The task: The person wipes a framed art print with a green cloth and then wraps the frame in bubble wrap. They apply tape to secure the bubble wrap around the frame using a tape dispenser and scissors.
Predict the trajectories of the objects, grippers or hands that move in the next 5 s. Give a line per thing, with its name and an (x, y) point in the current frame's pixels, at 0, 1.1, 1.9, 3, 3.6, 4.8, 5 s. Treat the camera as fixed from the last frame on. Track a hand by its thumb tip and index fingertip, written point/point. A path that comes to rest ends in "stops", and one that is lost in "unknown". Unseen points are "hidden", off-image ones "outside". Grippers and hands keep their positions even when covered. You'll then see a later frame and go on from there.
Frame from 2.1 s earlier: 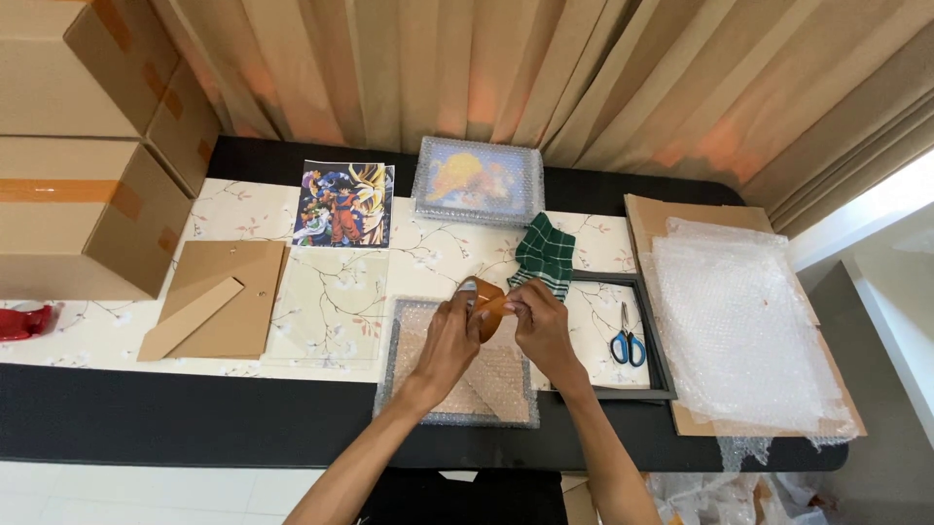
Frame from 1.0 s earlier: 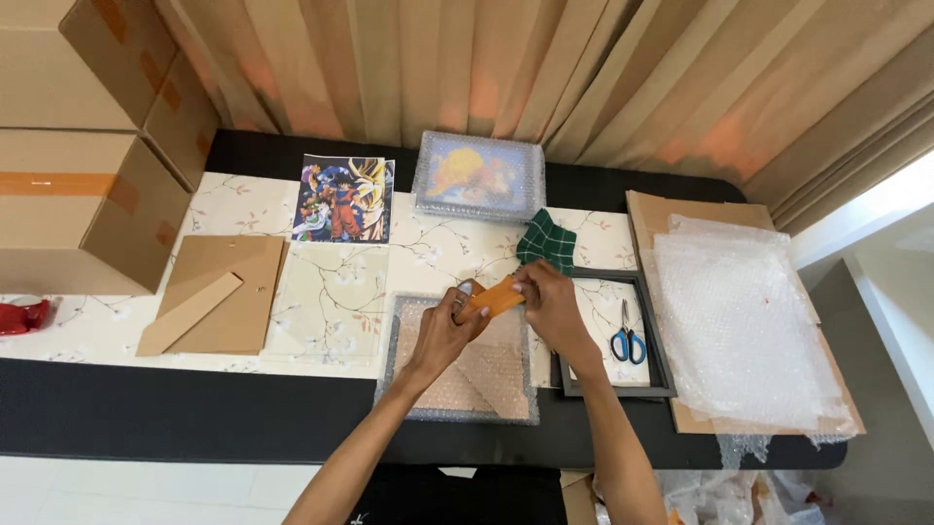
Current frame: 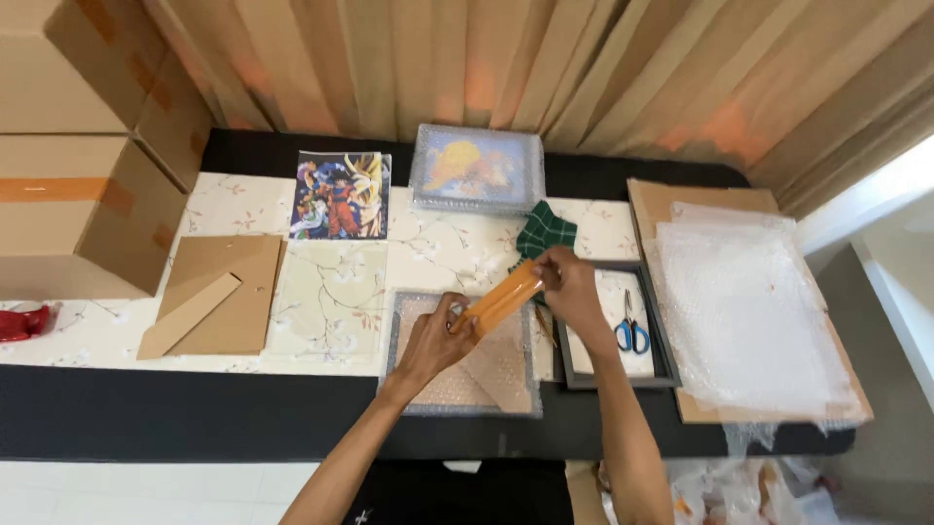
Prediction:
brown packing tape roll: (461, 324) (468, 277) (467, 269) (463, 263) stops
blue-handled scissors: (629, 325) (629, 325) (629, 325) (627, 320) (526, 247) (490, 225) (490, 225)
left hand: (473, 323)/(468, 308) (470, 279)/(469, 265) (472, 240)/(473, 223) (476, 226)/(473, 228) (471, 228)/(467, 233) stops
right hand: (534, 264)/(535, 268) (546, 228)/(543, 232) (481, 229)/(474, 228) (626, 341)/(644, 339) (539, 274)/(540, 244) (500, 250)/(497, 238) (501, 252)/(500, 244)

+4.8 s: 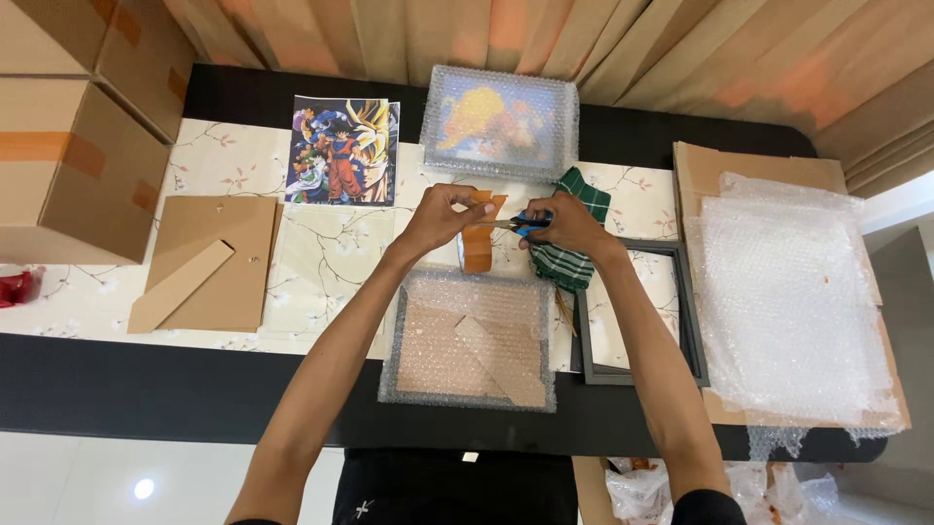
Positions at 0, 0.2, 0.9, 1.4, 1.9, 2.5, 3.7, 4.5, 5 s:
blue-handled scissors: (518, 225) (519, 226) (568, 236) (634, 310) (636, 336) stops
crinkled scrap of brown tape: hidden hidden hidden hidden hidden hidden (448, 219) (451, 227) (389, 200)
left hand: (493, 208)/(489, 214) (491, 208)/(487, 216) (478, 210)/(476, 215) (492, 216)/(487, 202) (492, 215)/(490, 194) (480, 212)/(472, 188) (433, 195)/(449, 203) (428, 195)/(449, 207) (394, 192)/(398, 204)
right hand: (524, 236)/(522, 221) (526, 238)/(526, 228) (550, 257)/(565, 238) (643, 330)/(652, 320) (604, 300)/(609, 298) (470, 227)/(473, 224) (514, 247)/(476, 214) (478, 259)/(512, 219) (485, 269)/(493, 228)

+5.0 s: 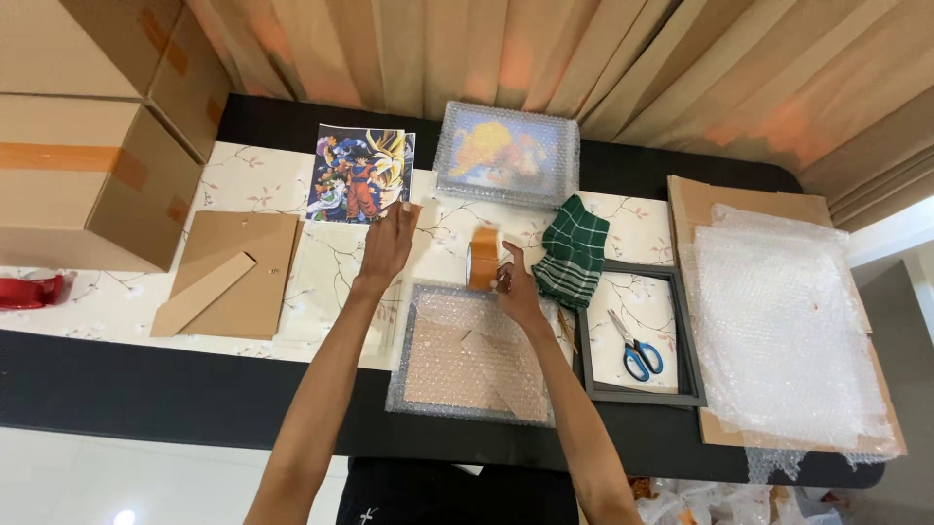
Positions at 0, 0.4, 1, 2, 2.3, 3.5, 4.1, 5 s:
crinkled scrap of brown tape: (410, 214) (436, 231) (466, 242) (489, 266) (488, 265) (509, 298) (517, 299) (602, 372)
left hand: (415, 207)/(417, 220) (427, 212)/(439, 232) (449, 220)/(467, 237) (477, 273)/(482, 264) (493, 262)/(499, 259) (503, 295)/(500, 290) (516, 301)/(516, 291) (602, 367)/(604, 364)
right hand: (494, 283)/(502, 245) (490, 279)/(506, 251) (480, 253)/(487, 239) (518, 264)/(509, 254) (498, 278)/(498, 251) (505, 287)/(505, 283) (523, 294)/(522, 298) (617, 378)/(606, 391)

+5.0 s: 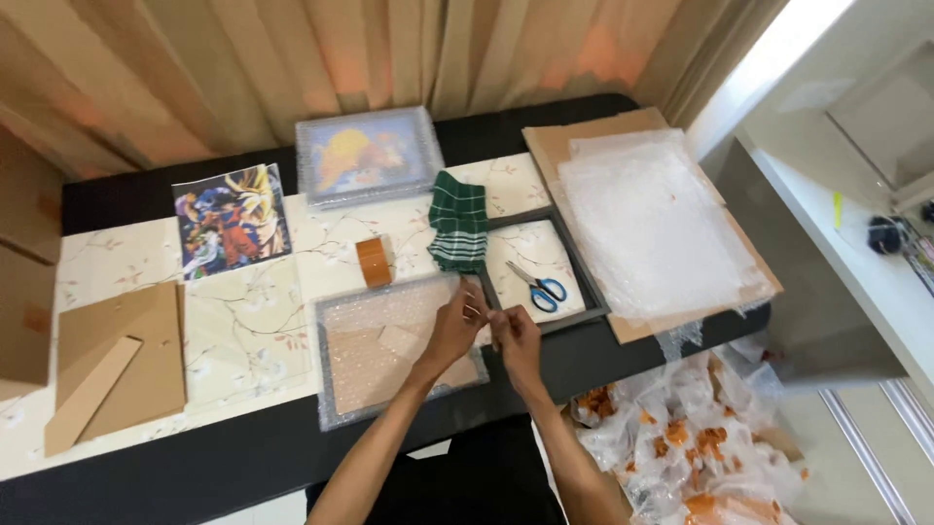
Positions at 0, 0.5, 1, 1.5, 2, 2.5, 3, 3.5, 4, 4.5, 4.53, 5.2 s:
brown packing tape roll: (374, 262) (374, 262) (370, 259) (369, 258) (360, 243) (378, 237) (375, 240) (373, 245) (363, 265) (370, 272) (371, 272) (382, 281)
left hand: (486, 311)/(486, 308) (406, 289)/(418, 283) (353, 250)/(350, 242) (371, 279)/(345, 257) (360, 278)/(335, 265) (359, 273)/(334, 251) (353, 250)/(350, 219) (352, 247)/(355, 243) (340, 251)/(347, 255) (345, 263)/(351, 265) (345, 263)/(351, 266) (351, 254)/(353, 249)
right hand: (500, 315)/(498, 331) (700, 395)/(711, 382) (741, 386)/(743, 388) (471, 291)/(469, 281) (373, 270)/(376, 256) (387, 275)/(392, 269) (395, 273)/(394, 267) (389, 281)/(388, 276) (380, 291)/(383, 295) (386, 290)/(393, 296) (387, 291)/(394, 296) (394, 279)/(405, 288)

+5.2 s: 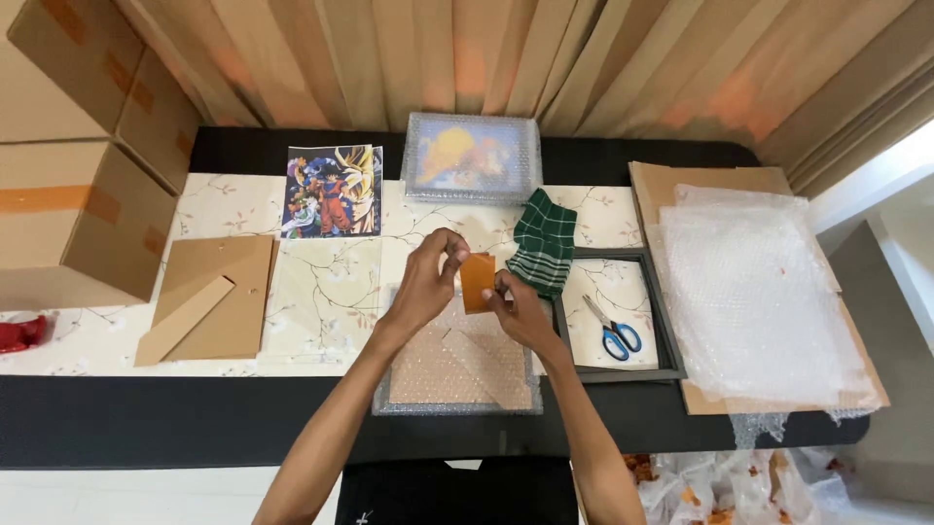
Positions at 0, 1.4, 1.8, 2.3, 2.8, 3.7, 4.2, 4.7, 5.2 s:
brown packing tape roll: (479, 286) (464, 255) (467, 255) (469, 256) (467, 257) (464, 257) (457, 258) stops
blue-handled scissors: (613, 330) hidden hidden hidden hidden (629, 306) (511, 247) (494, 242) (485, 241)
left hand: (461, 254)/(465, 250) (458, 225)/(460, 227) (465, 230)/(467, 232) (467, 232)/(468, 235) (467, 225)/(467, 226) (469, 227)/(471, 228) (469, 231)/(468, 232) stops
right hand: (488, 286)/(497, 298) (467, 250)/(471, 260) (470, 255)/(477, 264) (466, 265)/(480, 275) (464, 268)/(476, 276) (630, 326)/(646, 319) (525, 280)/(529, 246) (506, 271)/(503, 241) (497, 265)/(501, 249)

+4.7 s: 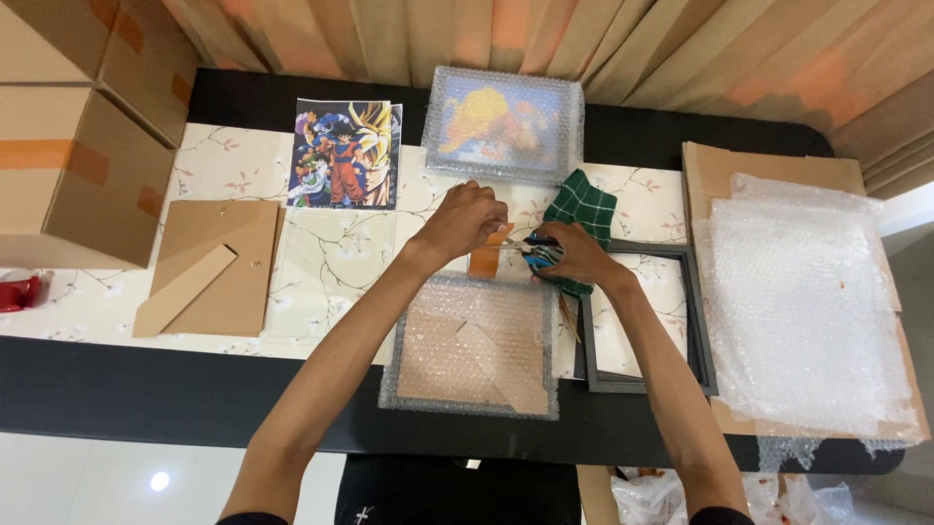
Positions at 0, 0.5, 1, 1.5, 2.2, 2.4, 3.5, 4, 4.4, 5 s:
brown packing tape roll: (483, 258) (481, 259) (481, 260) (482, 262) (483, 262) (484, 263) (493, 214) stops
blue-handled scissors: (528, 249) (517, 248) (519, 251) (514, 256) (516, 258) (516, 260) (476, 304) (481, 303) stops
piece of brown tape: hidden hidden hidden hidden hidden (493, 231) (475, 250) stops
left hand: (500, 229)/(496, 230) (496, 228)/(493, 232) (492, 227)/(491, 231) (492, 227)/(489, 233) (493, 223)/(494, 225) (493, 218)/(492, 218) (466, 255)/(461, 244) stops
right hand: (536, 274)/(534, 238) (525, 266)/(531, 248) (523, 267)/(532, 254) (521, 285)/(522, 248) (526, 271)/(537, 261) (525, 291)/(529, 250) (470, 320)/(457, 296) (475, 315)/(462, 300) (469, 318)/(467, 306) (463, 315)/(473, 321)

